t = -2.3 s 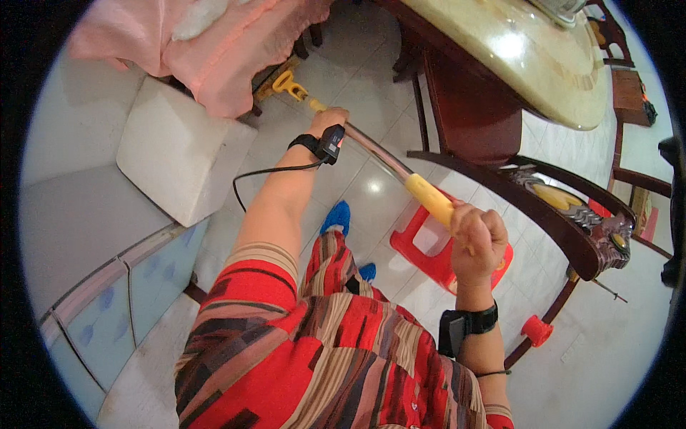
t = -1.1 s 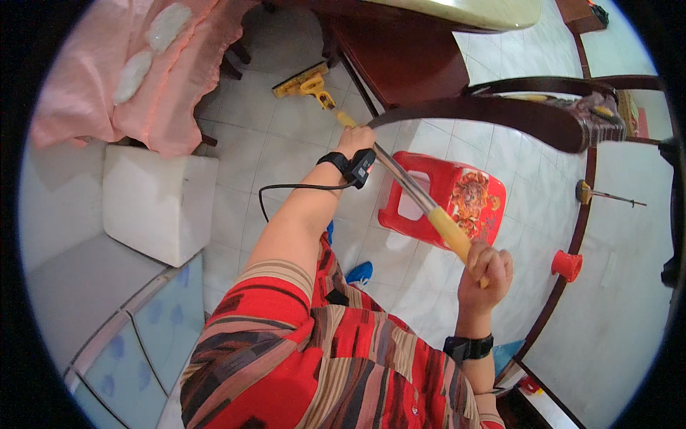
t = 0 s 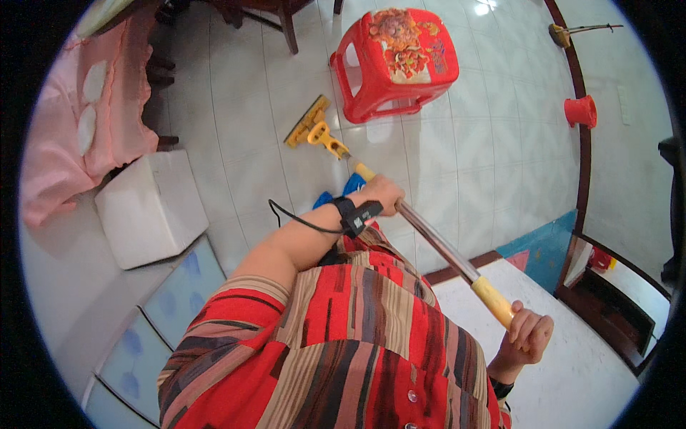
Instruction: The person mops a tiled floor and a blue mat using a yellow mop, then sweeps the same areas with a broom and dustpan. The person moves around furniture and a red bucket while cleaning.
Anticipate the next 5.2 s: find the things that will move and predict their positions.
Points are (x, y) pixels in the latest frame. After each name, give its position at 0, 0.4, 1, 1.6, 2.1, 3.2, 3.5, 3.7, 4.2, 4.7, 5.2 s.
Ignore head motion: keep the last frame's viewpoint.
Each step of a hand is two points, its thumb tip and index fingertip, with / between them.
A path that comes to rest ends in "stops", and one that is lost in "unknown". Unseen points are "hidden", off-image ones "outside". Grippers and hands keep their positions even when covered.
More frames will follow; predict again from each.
yellow sponge mop with metal handle: (409, 214) (413, 233) (397, 244) (421, 283) (307, 235) (474, 228) (511, 193) (525, 183) (564, 169) (579, 152) (584, 137)
left hand: (392, 205)/(391, 202) (391, 216)/(388, 212) (371, 227)/(372, 224) (398, 275)/(396, 269) (290, 230)/(285, 227) (420, 226)/(414, 224) (456, 201)/(448, 199) (471, 193)/(464, 190) (523, 176)/(515, 174) (540, 158)/(536, 157) (549, 148)/(544, 147)
right hand: (542, 324)/(534, 341) (539, 344)/(532, 358) (506, 345)/(501, 360) (551, 380)/(545, 394) (412, 270)/(428, 287) (568, 245)/(571, 257) (593, 202)/(598, 213) (601, 189)/(603, 200) (615, 174)/(615, 183) (622, 155)/(624, 162) (624, 141)/(627, 147)

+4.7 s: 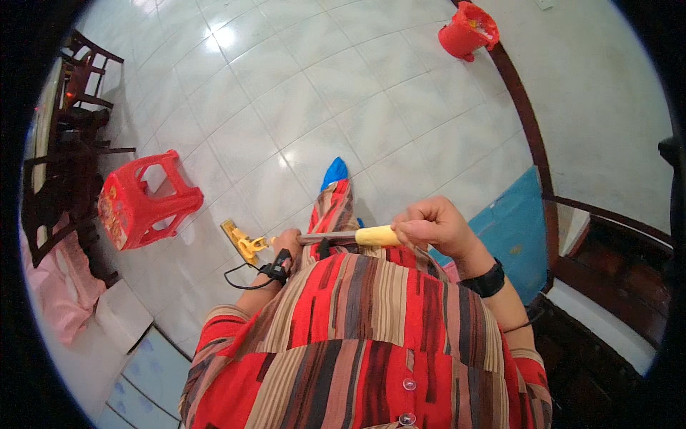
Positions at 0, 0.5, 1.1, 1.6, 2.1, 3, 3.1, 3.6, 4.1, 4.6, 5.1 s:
yellow sponge mop with metal handle: (313, 238) (334, 188) (440, 129) (460, 94) (489, 43) (478, 28) (481, 28) (457, 28) (446, 49) (440, 44) (421, 38)
left hand: (302, 237)/(299, 237) (323, 206)/(316, 206) (402, 152)/(395, 154) (430, 121)/(426, 121) (474, 61)/(472, 61) (464, 45)/(461, 45) (466, 45)/(465, 46) (435, 53)/(433, 56) (423, 75)/(421, 78) (423, 71)/(421, 73) (411, 65)/(408, 66)
right hand: (405, 226)/(424, 239) (440, 149)/(464, 158) (536, 96)/(542, 107) (544, 64)/(553, 70) (562, 3)/(569, 10) outside outside outside outside outside outside

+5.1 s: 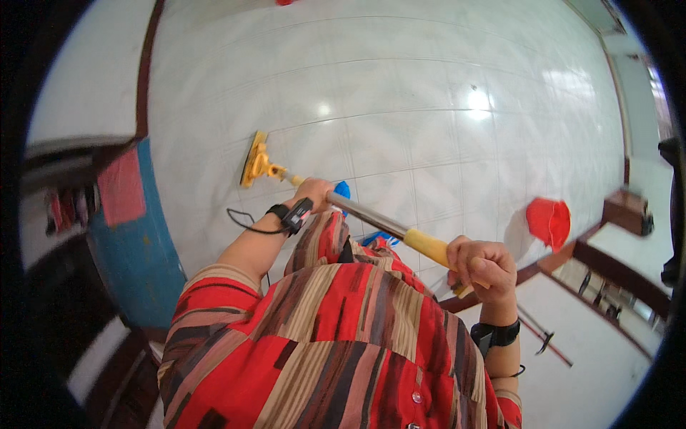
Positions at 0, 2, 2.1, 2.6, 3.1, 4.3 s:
yellow sponge mop with metal handle: (342, 203) (376, 178) (411, 172) (401, 181) (493, 161) (483, 109)
left hand: (326, 202)/(326, 198) (379, 171)/(374, 172) (403, 171)/(397, 171) (379, 181)/(374, 178) (458, 166)/(457, 164) (456, 108)/(456, 106)
right hand: (475, 260)/(473, 280) (591, 187)/(593, 197) (612, 212)/(609, 210) (539, 198)/(547, 209) (624, 216)/(619, 220) (566, 186)/(565, 195)

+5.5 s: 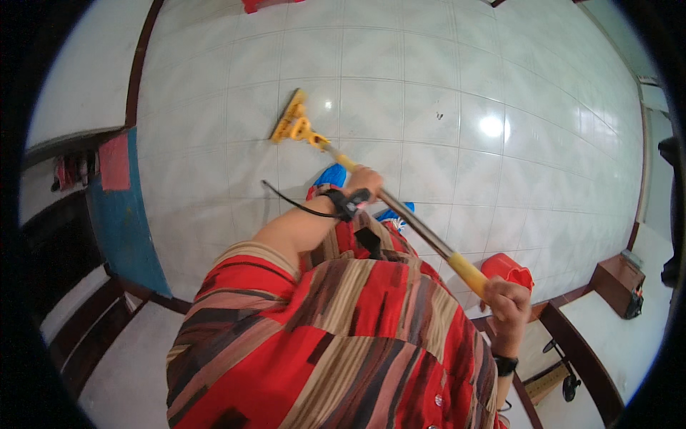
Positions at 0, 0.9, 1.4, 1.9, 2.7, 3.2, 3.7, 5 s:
yellow sponge mop with metal handle: (390, 201) (376, 206) (521, 150) (480, 133) (477, 174) (514, 88) (527, 69) (528, 35)
left hand: (373, 193)/(372, 191) (362, 209)/(353, 210) (499, 157)/(496, 156) (447, 139)/(446, 135) (442, 184)/(435, 182) (489, 103)/(484, 106) (496, 82)/(494, 81) (511, 48)/(505, 40)
right hand: (497, 301)/(499, 311) (488, 206)/(496, 210) (653, 188)/(652, 200) (589, 188)/(593, 201) (581, 168)/(585, 165) (617, 68)/(625, 72) (637, 91)/(640, 101) (623, 87)/(631, 100)

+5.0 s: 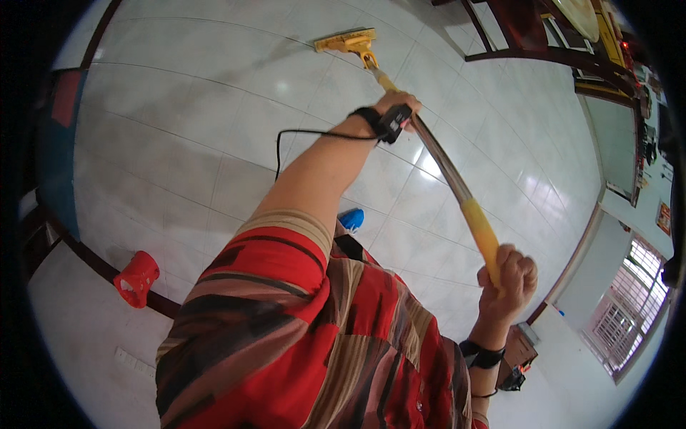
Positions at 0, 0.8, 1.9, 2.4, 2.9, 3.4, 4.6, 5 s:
yellow sponge mop with metal handle: (422, 131) (393, 263) (396, 257) (307, 247) (392, 220) (364, 229) (479, 248) (469, 242)
left hand: (414, 130)/(411, 118) (378, 247)/(377, 241) (383, 243)/(379, 239) (308, 230)/(301, 229) (392, 195)/(388, 196) (353, 210)/(349, 208) (456, 228)/(457, 225) (451, 227)/(448, 222)
right hand: (513, 267)/(513, 286) (455, 364)/(464, 372) (499, 340)/(505, 348) (464, 274)/(453, 282) (586, 326)/(578, 325) (528, 304)/(521, 310) (536, 340)/(529, 345) (530, 341)/(522, 346)

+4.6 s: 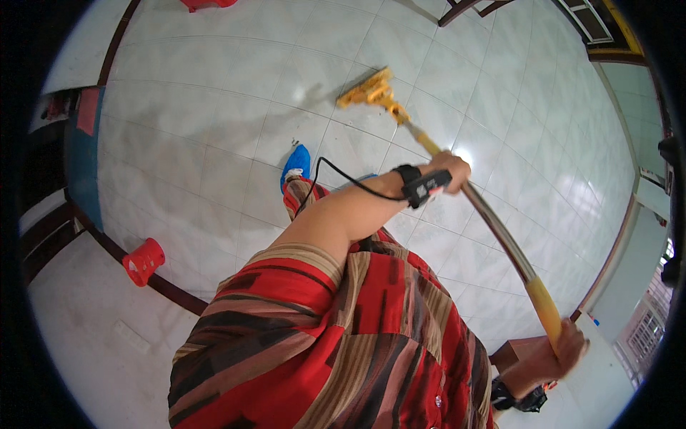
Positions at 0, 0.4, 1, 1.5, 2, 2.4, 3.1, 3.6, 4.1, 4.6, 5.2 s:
yellow sponge mop with metal handle: (472, 194) (455, 187) (450, 230) (411, 190) (459, 196) (446, 164) (456, 175) (345, 165) (406, 149) (481, 119) (387, 153)
left hand: (449, 184)/(450, 181) (443, 185)/(439, 179) (430, 220)/(429, 217) (395, 184)/(390, 182) (445, 192)/(442, 189) (424, 163)/(425, 160) (443, 173)/(438, 171) (346, 168)/(342, 166) (403, 152)/(396, 155) (468, 126)/(462, 123) (414, 152)/(403, 147)
right hand: (575, 336)/(564, 348) (564, 338)/(551, 349) (549, 383)/(539, 391) (549, 293)/(550, 312) (607, 309)/(601, 320) (602, 280)/(593, 298) (635, 247)/(629, 269) (537, 169)/(552, 184) (604, 163)/(611, 188) (645, 226)/(644, 243) (554, 398)/(570, 378)

